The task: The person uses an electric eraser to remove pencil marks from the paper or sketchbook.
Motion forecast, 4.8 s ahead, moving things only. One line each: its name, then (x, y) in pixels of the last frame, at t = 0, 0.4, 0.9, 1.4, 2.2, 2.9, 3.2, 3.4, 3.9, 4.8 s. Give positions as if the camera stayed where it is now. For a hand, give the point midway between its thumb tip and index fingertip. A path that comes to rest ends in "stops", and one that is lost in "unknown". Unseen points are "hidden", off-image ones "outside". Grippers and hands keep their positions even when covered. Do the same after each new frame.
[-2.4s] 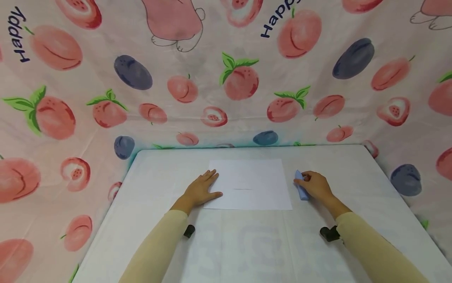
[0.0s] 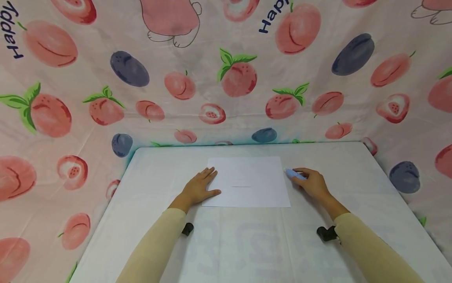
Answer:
light blue electric eraser: (296, 175) (292, 176) (288, 177) (286, 179) (281, 182) (274, 182) (270, 183) (266, 183) (264, 184) (263, 186)
right hand: (294, 174) (290, 173) (287, 174) (285, 176) (279, 178) (273, 178) (269, 179) (266, 180) (263, 181) (262, 183)

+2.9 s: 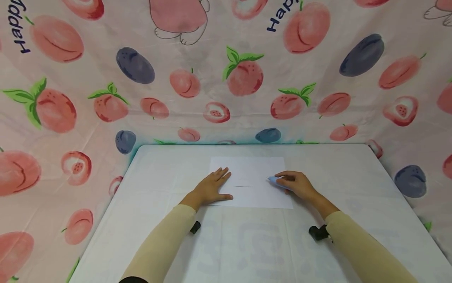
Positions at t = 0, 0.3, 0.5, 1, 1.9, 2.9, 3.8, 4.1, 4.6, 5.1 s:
light blue electric eraser: (278, 182) (274, 183) (270, 183) (268, 185) stops
right hand: (276, 178) (273, 179) (269, 180) (266, 181) stops

